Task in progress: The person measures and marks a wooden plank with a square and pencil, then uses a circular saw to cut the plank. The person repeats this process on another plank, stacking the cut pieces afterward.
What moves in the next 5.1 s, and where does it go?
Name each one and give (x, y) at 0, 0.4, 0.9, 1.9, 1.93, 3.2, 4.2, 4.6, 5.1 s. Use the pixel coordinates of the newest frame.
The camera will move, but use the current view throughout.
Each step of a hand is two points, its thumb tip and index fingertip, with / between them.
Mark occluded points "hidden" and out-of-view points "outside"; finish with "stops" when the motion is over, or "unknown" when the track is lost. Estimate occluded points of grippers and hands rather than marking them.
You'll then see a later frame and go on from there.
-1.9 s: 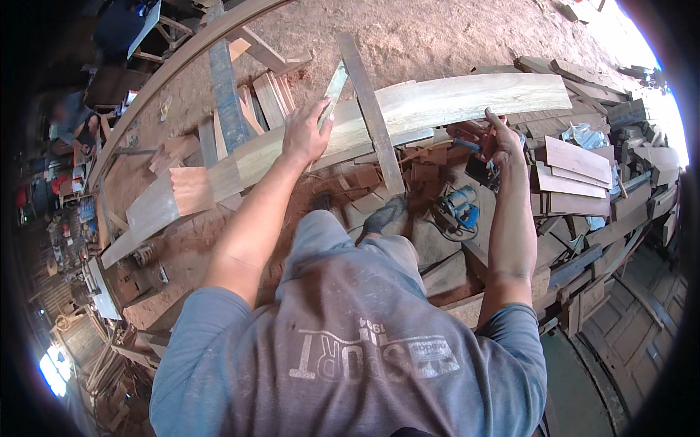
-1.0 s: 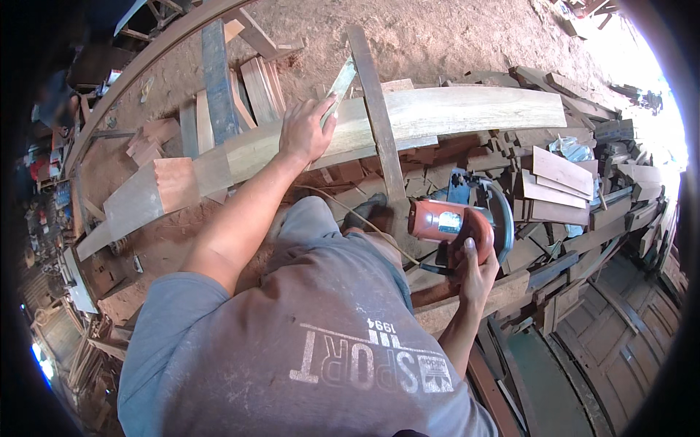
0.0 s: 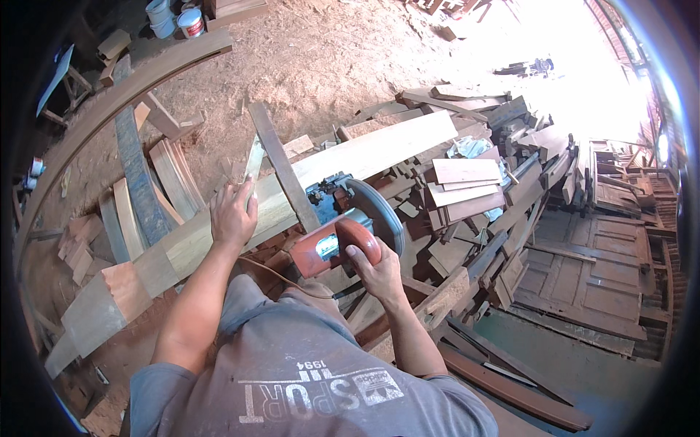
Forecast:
red circular saw: (345, 229) (341, 228) (335, 218) (324, 201) (324, 201) (324, 197) (323, 191) (384, 250) (343, 277)
large wooden guide square: (276, 164) (277, 161) (277, 159) (273, 151) (272, 151) (276, 151) (276, 155) (280, 176) (245, 187)
left hand: (252, 197)/(248, 175) (252, 198)/(248, 175) (252, 198)/(248, 174) (254, 199)/(250, 177) (254, 199)/(251, 177) (260, 198)/(256, 176) (255, 195)/(253, 174) (250, 194)/(245, 177) (222, 200)/(218, 180)
right hand: (347, 248)/(354, 242) (346, 246)/(351, 241) (340, 234)/(344, 229) (332, 212)/(333, 206) (332, 211)/(332, 206) (335, 195)/(332, 187) (330, 180)/(335, 177) (400, 248)/(391, 242) (335, 272)/(339, 277)

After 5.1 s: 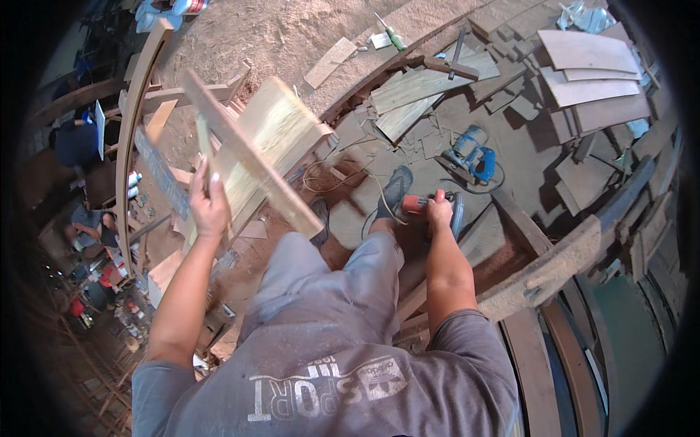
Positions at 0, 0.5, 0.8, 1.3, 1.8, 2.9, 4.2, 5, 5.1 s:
red circular saw: (435, 208) (437, 190) (429, 189) (436, 192) stops
large wooden guide square: (241, 147) (220, 178) (230, 167) (244, 144) (514, 187) hidden hidden hidden hidden
wide pale wooden plank: (257, 147) (257, 147) (257, 147) (257, 147) (269, 127) (87, 227) (242, 205) (210, 174) (210, 174)
left hand: (214, 177)/(204, 158) (200, 194)/(188, 176) (207, 188)/(196, 169) (221, 171)/(212, 151) (264, 189)/(236, 142) (116, 349)/(92, 317) (299, 274)/(303, 272) (297, 260)/(303, 259) (296, 260)/(303, 260)
right hand: (430, 199)/(438, 203) (420, 194)/(433, 191) (408, 193)/(423, 184) (308, 196)/(304, 195) (511, 265)/(497, 252) (225, 312)/(197, 280) (233, 233)/(242, 228) (306, 224)/(320, 219) (309, 220)/(322, 216)

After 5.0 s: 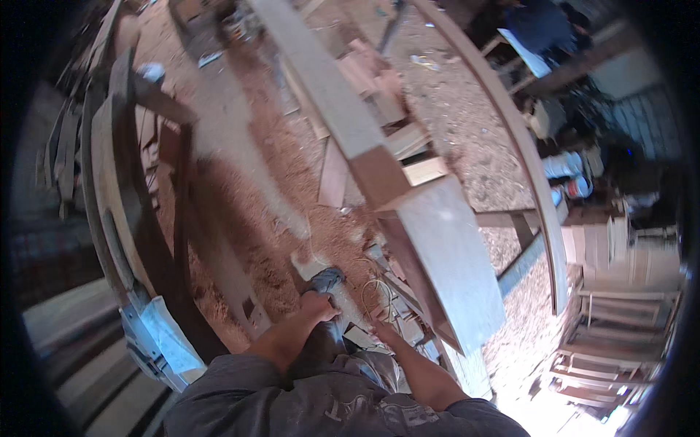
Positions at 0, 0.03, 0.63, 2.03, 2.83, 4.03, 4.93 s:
pair of pale offcut boards: (431, 383) (431, 383) (431, 383) (421, 391) outside (493, 406) (480, 378)
left hand: (341, 311)/(327, 300) (340, 310)/(328, 300) (457, 402)/(469, 392) (473, 364)/(491, 344) (454, 428)/(454, 417) (475, 380)/(483, 378) (475, 347)/(488, 318)
right hand: (372, 318)/(369, 324) (376, 323)/(373, 329) (376, 371)/(370, 369) (420, 388)/(412, 386) outside/(435, 431) (497, 391)/(494, 391) (494, 414)/(492, 407)

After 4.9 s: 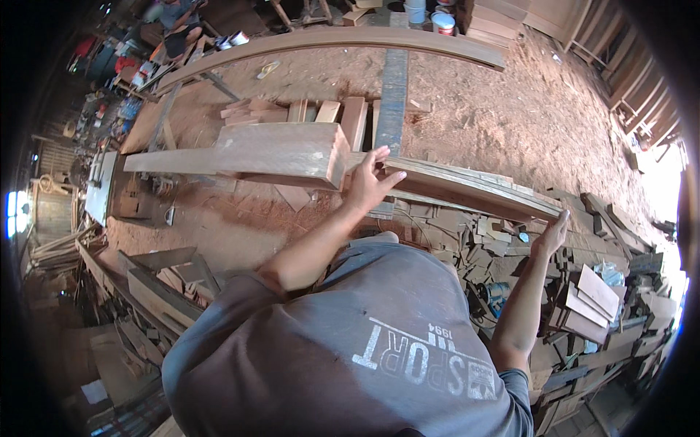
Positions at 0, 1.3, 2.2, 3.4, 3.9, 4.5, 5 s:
pair of pale offcut boards: (470, 191) (448, 185) (443, 184) (434, 184) (423, 179) (431, 184) (424, 175)
left hand: (403, 174)/(385, 145) (395, 177)/(388, 158) (438, 239)/(435, 226) (422, 213)/(442, 173) (410, 206)/(428, 166) (418, 216)/(437, 177) (410, 201)/(427, 162)
right hand: (566, 212)/(563, 208) (498, 203)/(502, 176) (476, 204)/(471, 188) (493, 222)/(495, 173) (482, 213)/(480, 165) (488, 222)/(490, 174) (480, 211)/(480, 163)

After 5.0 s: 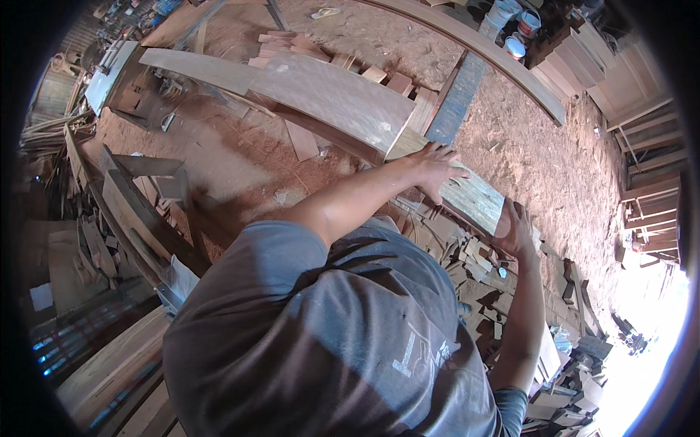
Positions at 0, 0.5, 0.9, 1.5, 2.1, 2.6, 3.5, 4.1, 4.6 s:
left hand: (435, 203)/(466, 174) (437, 206)/(467, 179) (435, 205)/(465, 178) (424, 202)/(461, 176) (414, 189)/(457, 169) (414, 191)/(457, 168) (427, 198)/(458, 172) (398, 179)/(447, 156) (390, 177)/(445, 149)

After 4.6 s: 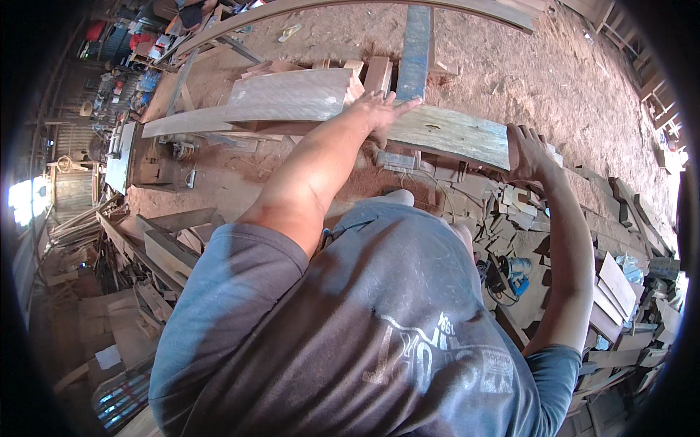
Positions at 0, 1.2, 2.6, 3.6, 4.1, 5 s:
pair of pale offcut boards: (443, 131) (442, 132) (494, 140) (487, 141) (484, 142) (480, 142)
dark metal try square: hidden hidden (418, 371) (418, 371) (426, 377) (504, 218)
left hand: (378, 147)/(421, 100) (382, 144)/(418, 100) (482, 158)/(509, 130) (475, 159)/(508, 127) (478, 162)/(505, 132) (478, 196)/(484, 192)
right hand: (511, 180)/(511, 124) (509, 178)/(507, 121) (417, 388)/(412, 388) (432, 390)/(428, 394) (413, 361)/(415, 375) (501, 235)/(511, 231)

